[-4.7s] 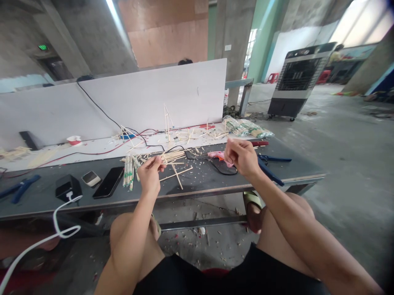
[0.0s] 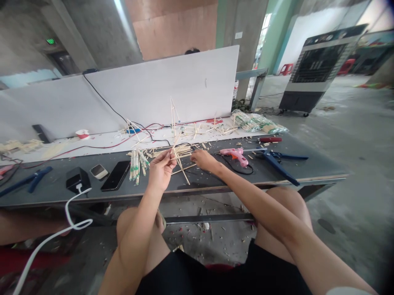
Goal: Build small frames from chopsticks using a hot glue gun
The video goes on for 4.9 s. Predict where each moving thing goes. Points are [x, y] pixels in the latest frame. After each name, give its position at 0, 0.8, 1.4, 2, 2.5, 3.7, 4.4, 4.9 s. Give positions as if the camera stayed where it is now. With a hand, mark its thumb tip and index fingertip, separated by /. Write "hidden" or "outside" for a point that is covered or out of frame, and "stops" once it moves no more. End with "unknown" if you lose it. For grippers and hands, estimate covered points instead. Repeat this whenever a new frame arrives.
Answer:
triangular chopstick frame: [175, 147] [187, 151] stops
right hand: [196, 160]/[192, 162] [207, 157]/[201, 159] [207, 155]/[205, 153] [206, 155]/[204, 154] stops

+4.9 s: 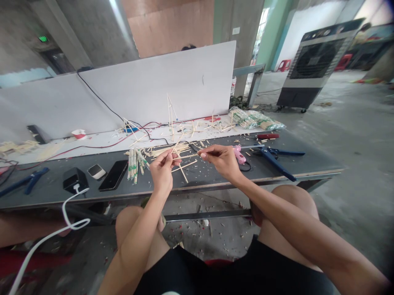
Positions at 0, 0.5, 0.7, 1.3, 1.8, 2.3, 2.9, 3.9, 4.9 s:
triangular chopstick frame: [183, 149] [183, 149] [183, 149] [183, 149] [183, 150] [183, 150] [184, 150] [182, 148] [168, 147]
single wooden chopstick: [186, 157] [186, 156] [186, 157] [186, 157] [186, 157] [186, 157] [186, 157] [184, 154] [171, 153]
left hand: [174, 153]/[173, 150] [174, 153]/[173, 150] [174, 153]/[173, 150] [174, 153]/[173, 150] [174, 154]/[173, 150] [174, 153]/[173, 150] [174, 153]/[173, 151] [170, 151]/[170, 149] [156, 148]/[156, 145]
right hand: [201, 155]/[200, 154] [201, 155]/[200, 154] [201, 155]/[200, 154] [201, 155]/[200, 154] [201, 156]/[200, 154] [201, 155]/[200, 154] [201, 156]/[200, 155] [204, 150]/[199, 147] [227, 160]/[224, 160]

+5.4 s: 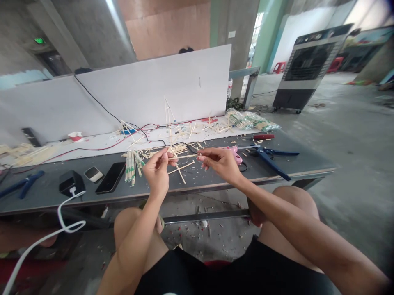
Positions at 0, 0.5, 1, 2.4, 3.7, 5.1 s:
triangular chopstick frame: [182, 151] [182, 152] [179, 152] [171, 150] [171, 151] [169, 154]
left hand: [168, 153]/[168, 149] [169, 154]/[169, 150] [165, 152]/[165, 148] [166, 147]/[166, 145] [166, 148]/[167, 147] [138, 151]/[139, 150]
right hand: [200, 158]/[197, 153] [199, 157]/[196, 155] [199, 157]/[195, 148] [177, 148]/[176, 150] [177, 149]/[175, 150] [198, 149]/[196, 146]

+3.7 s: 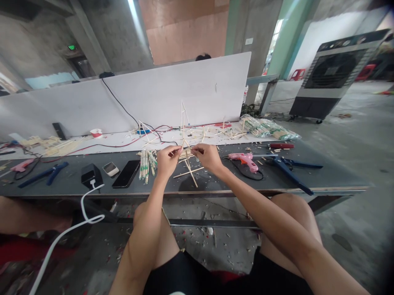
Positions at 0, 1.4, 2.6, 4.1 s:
left hand: [183, 149]/[183, 148] [155, 151]/[155, 149] [138, 169]/[122, 165] [180, 147]/[177, 142]
right hand: [193, 151]/[191, 152] [214, 153]/[212, 150] [224, 164]/[221, 165] [202, 177]/[199, 181]

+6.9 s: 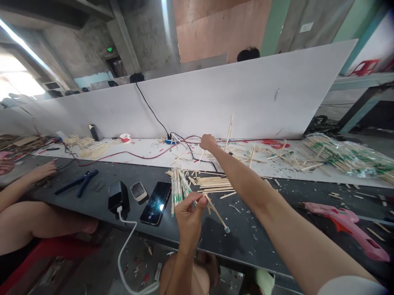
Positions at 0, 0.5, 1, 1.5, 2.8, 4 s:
triangular chopstick frame: [215, 211] [213, 196] [207, 177] [202, 136] stops
left hand: [206, 197]/[206, 195] [204, 189]/[204, 188] [193, 182]/[193, 179] [217, 185]/[220, 184] stops
right hand: [203, 145]/[204, 141] [209, 188]/[208, 188] [214, 172]/[214, 175] [204, 128]/[203, 129] [204, 131]/[202, 132] [205, 130]/[205, 129]

